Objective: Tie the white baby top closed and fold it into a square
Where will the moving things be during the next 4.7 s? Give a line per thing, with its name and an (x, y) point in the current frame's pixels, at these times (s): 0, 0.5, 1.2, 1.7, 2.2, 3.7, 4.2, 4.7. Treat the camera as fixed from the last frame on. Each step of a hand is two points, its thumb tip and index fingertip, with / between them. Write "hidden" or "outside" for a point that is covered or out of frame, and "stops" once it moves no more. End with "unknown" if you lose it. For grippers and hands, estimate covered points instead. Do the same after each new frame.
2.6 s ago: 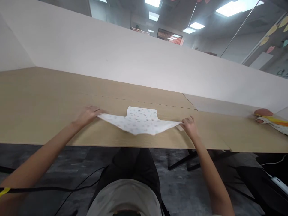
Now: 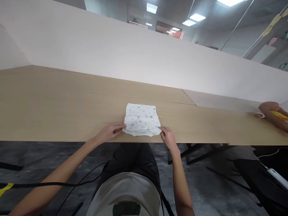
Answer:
white patterned baby top: (142, 120) (142, 125) (143, 117) (143, 117) (143, 118) (136, 125) (138, 119) (138, 121)
left hand: (123, 130)/(127, 128) (121, 126)/(126, 126) (123, 107)/(124, 105) (129, 107)/(131, 109) (131, 110)/(130, 111) (109, 107)/(105, 108) (138, 108)/(137, 109) (138, 109)/(140, 110)
right hand: (163, 131)/(158, 128) (166, 130)/(164, 127) (165, 114)/(164, 113) (158, 114)/(157, 113) (156, 113)/(156, 114) (173, 118)/(173, 115) (144, 108)/(142, 108) (141, 110)/(140, 111)

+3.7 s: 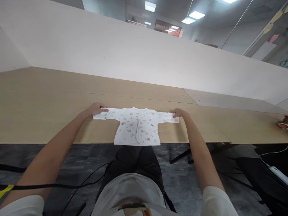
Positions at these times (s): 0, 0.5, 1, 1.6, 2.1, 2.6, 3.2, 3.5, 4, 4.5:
white patterned baby top: (137, 125) (139, 120) stops
left hand: (110, 108)/(106, 109) (139, 108)/(138, 110) (139, 110)/(141, 110) (142, 107)/(142, 109) (141, 114)/(140, 116) (141, 115)/(139, 117) (142, 116)/(141, 117) (141, 122)/(139, 122) stops
right hand: (174, 118)/(174, 115) (145, 108)/(143, 109) (142, 110)/(141, 111) (143, 108)/(141, 110) (143, 113)/(142, 115) (142, 116)/(142, 117) (144, 113)/(144, 111) (142, 121)/(143, 122) stops

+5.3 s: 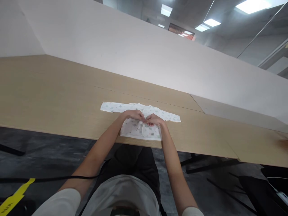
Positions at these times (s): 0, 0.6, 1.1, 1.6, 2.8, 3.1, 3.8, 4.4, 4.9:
left hand: (143, 122)/(144, 123) (142, 124)/(145, 123) (143, 119)/(144, 118) (142, 109)/(145, 110) (146, 109)/(146, 110) (145, 110)/(146, 111) (144, 108)/(145, 109) (143, 115)/(147, 116) (145, 116)/(147, 116)
right hand: (144, 123)/(147, 124) (146, 124)/(149, 124) (149, 122)/(152, 123) (146, 111)/(146, 111) (146, 110)/(147, 111) (146, 112)/(147, 112) (147, 112)/(147, 112) (145, 115)/(149, 119) (148, 117)/(149, 118)

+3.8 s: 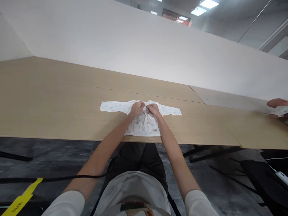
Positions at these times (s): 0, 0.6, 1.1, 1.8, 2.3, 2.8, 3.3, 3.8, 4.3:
left hand: (144, 105)/(145, 105) (143, 111)/(147, 112) (145, 112)/(147, 112) (145, 110)/(146, 108) (144, 110)/(146, 107) (142, 116)/(145, 118) (146, 120)/(146, 120) (145, 119)/(146, 117) (146, 118)/(147, 115)
right hand: (147, 108)/(147, 108) (145, 112)/(150, 115) (149, 113)/(149, 114) (147, 113)/(148, 114) (148, 112)/(149, 113) (145, 119)/(150, 120) (148, 120)/(150, 121) (148, 119)/(147, 120) (147, 120)/(147, 121)

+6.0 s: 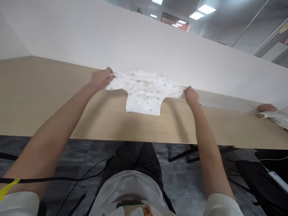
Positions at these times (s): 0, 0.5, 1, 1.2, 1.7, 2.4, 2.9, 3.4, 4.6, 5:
white patterned baby top: (145, 92) (144, 118) (144, 118) (145, 117) (143, 117) (146, 118) (146, 118) (146, 119) (142, 115) (142, 114)
left hand: (117, 79)/(113, 76) (101, 114)/(103, 107) unknown
right hand: (184, 92)/(187, 92) (185, 125)/(184, 124) (184, 124)/(187, 123) (185, 123)/(183, 123) (147, 116)/(147, 115) (113, 176)/(109, 178) (154, 151)/(151, 149) (165, 132)/(160, 130) (160, 110)/(160, 111) (159, 109)/(158, 108)

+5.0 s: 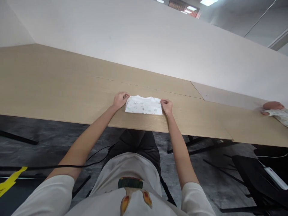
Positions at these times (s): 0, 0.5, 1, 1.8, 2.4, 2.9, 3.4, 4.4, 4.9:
white patterned baby top: (144, 106) (143, 106) (143, 106) (143, 107) (142, 109) (143, 103) (150, 97) (146, 109) (145, 110)
left hand: (129, 97)/(129, 97) (129, 97)/(130, 98) (130, 99)/(131, 99) (131, 99)/(131, 100) (132, 101)/(130, 101) (130, 92)/(130, 94) (134, 66)/(129, 61) (120, 93)/(120, 92) (144, 99)/(145, 100)
right hand: (161, 102)/(160, 101) (165, 103)/(163, 104) (165, 103)/(162, 105) (155, 103)/(155, 103) (155, 106)/(155, 107) (161, 97)/(163, 99) (185, 79)/(188, 83) (169, 99)/(169, 99) (146, 98)/(147, 100)

